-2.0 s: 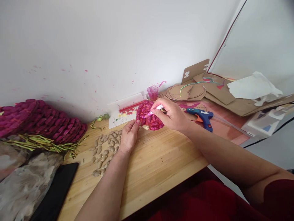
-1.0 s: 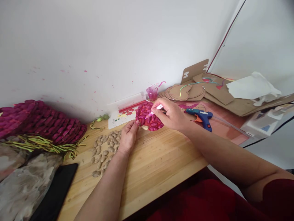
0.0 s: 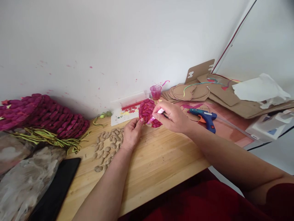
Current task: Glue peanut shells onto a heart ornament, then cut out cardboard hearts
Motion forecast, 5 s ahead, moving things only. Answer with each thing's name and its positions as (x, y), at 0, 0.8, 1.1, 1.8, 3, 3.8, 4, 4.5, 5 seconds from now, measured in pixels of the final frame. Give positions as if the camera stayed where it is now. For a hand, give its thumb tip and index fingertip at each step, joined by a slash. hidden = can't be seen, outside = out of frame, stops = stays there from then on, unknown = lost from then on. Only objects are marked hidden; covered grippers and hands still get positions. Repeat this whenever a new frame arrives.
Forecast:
pink peanut shell heart ornament: (149, 113) (143, 109) (141, 109) (144, 108) (146, 108) stops
white and pink paint brush: (156, 115) (156, 113) (156, 112) (155, 113) (156, 113) (158, 111) stops
left hand: (144, 119)/(145, 124) (145, 119)/(143, 126) (145, 118)/(145, 123) (145, 118)/(147, 119) (146, 120)/(148, 120) (146, 121)/(147, 119) (146, 121)/(148, 119) (146, 120)/(147, 119) (146, 121)/(147, 121)
right hand: (154, 113)/(157, 116) (154, 108)/(161, 112) (154, 109)/(159, 112) (154, 110)/(157, 112) (155, 109)/(156, 111) (155, 108)/(159, 110) stops

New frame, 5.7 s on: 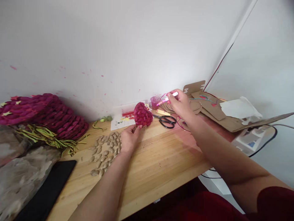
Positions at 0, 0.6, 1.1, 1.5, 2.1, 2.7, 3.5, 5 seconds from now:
white and pink paint brush: (168, 98) (156, 98) (166, 95) (155, 120) stops
right hand: (166, 94)/(167, 96) (154, 99)/(156, 98) (166, 90)/(165, 94) (154, 116)/(156, 118) (155, 118)/(156, 120) (156, 118)/(157, 120) stops

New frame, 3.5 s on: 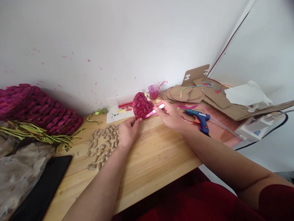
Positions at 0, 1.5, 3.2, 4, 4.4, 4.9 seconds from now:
left hand: (141, 119)/(141, 123) (141, 119)/(140, 126) (138, 113)/(132, 121) unknown

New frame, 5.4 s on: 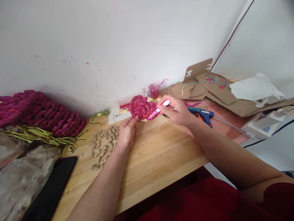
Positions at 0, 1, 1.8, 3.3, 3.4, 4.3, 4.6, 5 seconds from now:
pink peanut shell heart ornament: (142, 108) (143, 109) (146, 110) hidden hidden (134, 107) stops
white and pink paint brush: (159, 110) (159, 109) (162, 106) (153, 112) (153, 111) (154, 111) (155, 110) (159, 103)
right hand: (158, 107)/(160, 108) (158, 107)/(161, 108) (159, 104)/(162, 106) (153, 111)/(153, 112) (154, 110)/(154, 110) (156, 108)/(156, 108) (157, 107)/(156, 108) (160, 98)/(160, 100)

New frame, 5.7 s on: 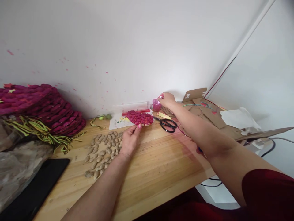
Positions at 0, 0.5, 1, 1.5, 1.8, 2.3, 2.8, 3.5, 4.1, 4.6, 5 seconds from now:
white and pink paint brush: (158, 99) (162, 98) (159, 122) (156, 126) (156, 126) (157, 124) stops
left hand: (142, 124)/(140, 134) (141, 124)/(137, 134) (142, 125)/(139, 135) (143, 126)/(141, 135) (143, 126)/(141, 135) (144, 126)/(143, 134) (143, 126)/(143, 134) (142, 125)/(142, 131) (142, 124)/(140, 132) (142, 124)/(139, 131) (142, 124)/(142, 128)
right hand: (158, 100)/(158, 100) (161, 95)/(162, 98) (159, 122)/(159, 122) (156, 127)/(155, 127) (157, 126)/(156, 126) (158, 124)/(158, 124) stops

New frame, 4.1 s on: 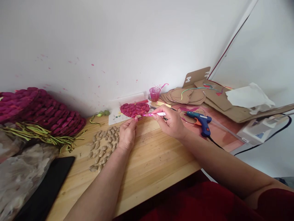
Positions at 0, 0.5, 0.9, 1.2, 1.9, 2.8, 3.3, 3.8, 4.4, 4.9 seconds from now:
white and pink paint brush: (154, 114) (155, 113) (156, 114) (156, 113) (159, 112) stops
left hand: (139, 116)/(138, 124) (139, 116)/(137, 124) (139, 116)/(141, 120) (139, 117)/(142, 119) (137, 116)/(141, 119) (143, 117)/(138, 127) (144, 117)/(137, 126) (144, 116)/(137, 127) (143, 117)/(139, 126) (144, 117)/(138, 128)
right hand: (155, 114)/(154, 115) (156, 114)/(154, 114) (156, 114)/(155, 115) (157, 114)/(156, 114) (158, 113)/(157, 113) (161, 109)/(163, 111) stops

